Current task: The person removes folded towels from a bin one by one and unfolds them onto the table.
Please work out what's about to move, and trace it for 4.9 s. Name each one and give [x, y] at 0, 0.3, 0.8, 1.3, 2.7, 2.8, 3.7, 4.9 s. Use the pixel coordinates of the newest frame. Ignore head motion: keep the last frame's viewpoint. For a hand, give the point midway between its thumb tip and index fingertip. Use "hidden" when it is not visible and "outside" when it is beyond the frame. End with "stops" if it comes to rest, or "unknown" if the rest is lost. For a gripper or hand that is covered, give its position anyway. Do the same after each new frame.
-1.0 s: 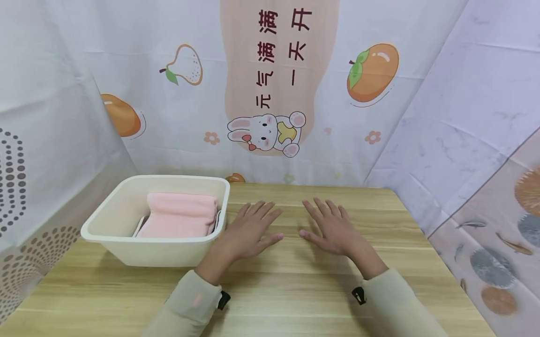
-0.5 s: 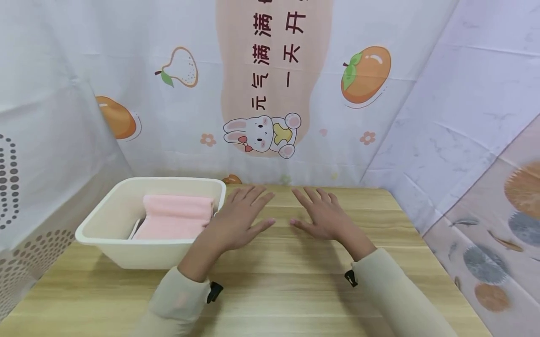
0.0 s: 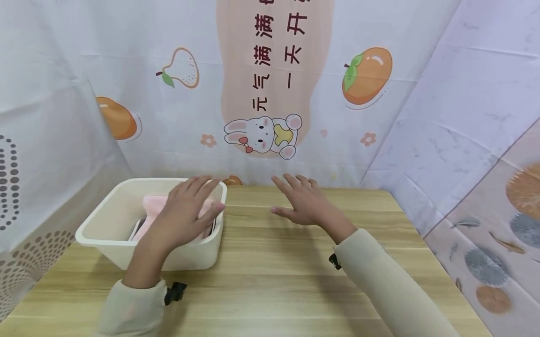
pink towel: [154, 212] [154, 212] [154, 212] [154, 212] [154, 212] [154, 212] [175, 208] [171, 196]
left hand: [217, 193] [175, 188] [116, 193] [81, 205] [76, 222] stops
right hand: [270, 194] [253, 188] [229, 183] [210, 186] [176, 205] [177, 207] [184, 213] [173, 195]

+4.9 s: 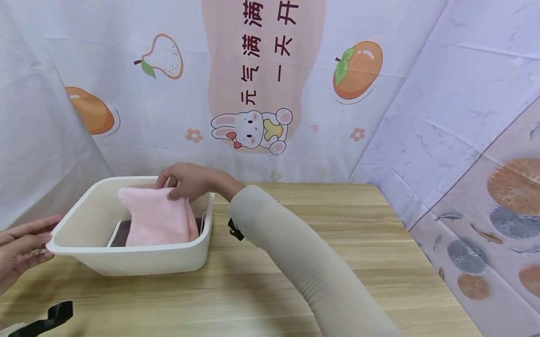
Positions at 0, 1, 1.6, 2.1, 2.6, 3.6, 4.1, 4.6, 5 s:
pink towel: [159, 217] [206, 174] [261, 170] [281, 211] [294, 234] stops
left hand: [44, 228] [46, 230] [47, 230] [45, 228] [45, 228] [27, 220] [99, 193] [197, 175] [265, 186]
right hand: [158, 195] [206, 140] [262, 136] [280, 183] [301, 206] [312, 212] stops

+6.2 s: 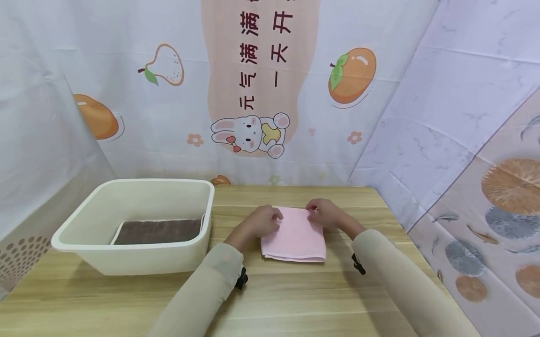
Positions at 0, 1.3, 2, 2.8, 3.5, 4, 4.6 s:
pink towel: [294, 234] [300, 239] [299, 238] [317, 237] [333, 238] stops
left hand: [277, 225] [281, 244] [281, 241] [301, 253] [322, 261] [341, 266] [356, 267]
right hand: [306, 215] [314, 237] [309, 243] [324, 241] [341, 243] [364, 229] [370, 259]

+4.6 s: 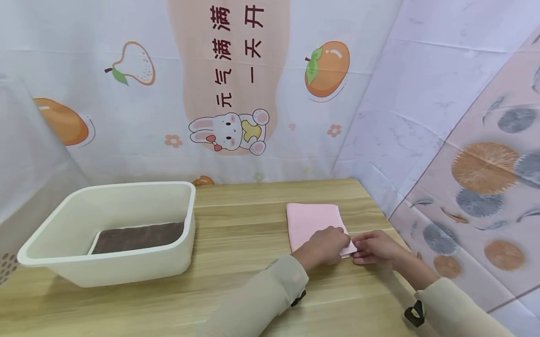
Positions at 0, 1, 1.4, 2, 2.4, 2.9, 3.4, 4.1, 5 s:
pink towel: [318, 227] [315, 231] [308, 233] [302, 236] [303, 234] stops
left hand: [340, 257] [302, 209] [266, 228] [255, 263] [290, 260] [302, 260] [298, 262] [304, 261] [304, 251]
right hand: [353, 248] [342, 249] stops

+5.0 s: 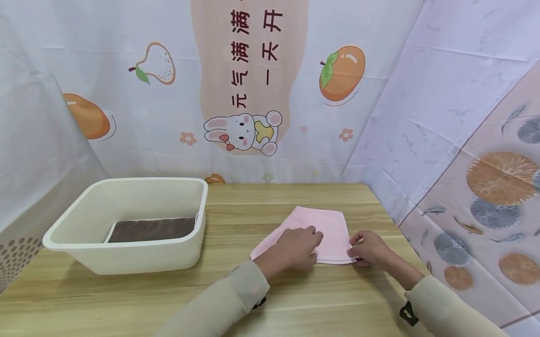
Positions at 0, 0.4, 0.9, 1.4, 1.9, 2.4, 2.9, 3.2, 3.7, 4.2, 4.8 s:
pink towel: [312, 233] [310, 236] [295, 233] [293, 234] [295, 234] [288, 237] [287, 246] [287, 251] [286, 251] [286, 251] [288, 241]
left hand: [312, 252] [301, 230] [257, 203] [250, 212] [265, 239] [262, 248] [256, 260] [249, 269] [228, 280] [238, 250] [243, 194]
right hand: [351, 253] [351, 253] [350, 253] [350, 248] [327, 231] [315, 242] [319, 256] [325, 268] [341, 272] [338, 251] [332, 206]

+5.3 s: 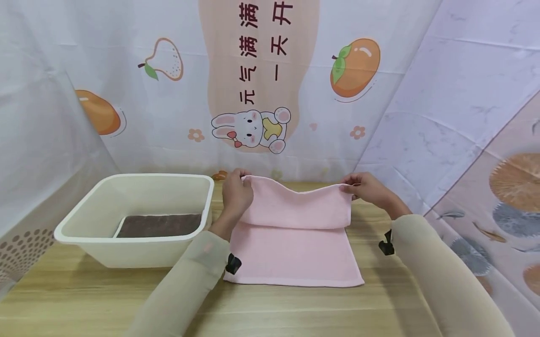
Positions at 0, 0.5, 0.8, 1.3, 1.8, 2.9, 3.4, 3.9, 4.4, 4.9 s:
left hand: [246, 176] [244, 168] [244, 171] [242, 173] [244, 173] [250, 164] [264, 136] [260, 130] [231, 156] [199, 190]
right hand: [340, 188] [335, 176] [330, 177] [327, 178] [325, 179] [321, 168] [313, 159] [285, 161] [245, 178] [213, 201]

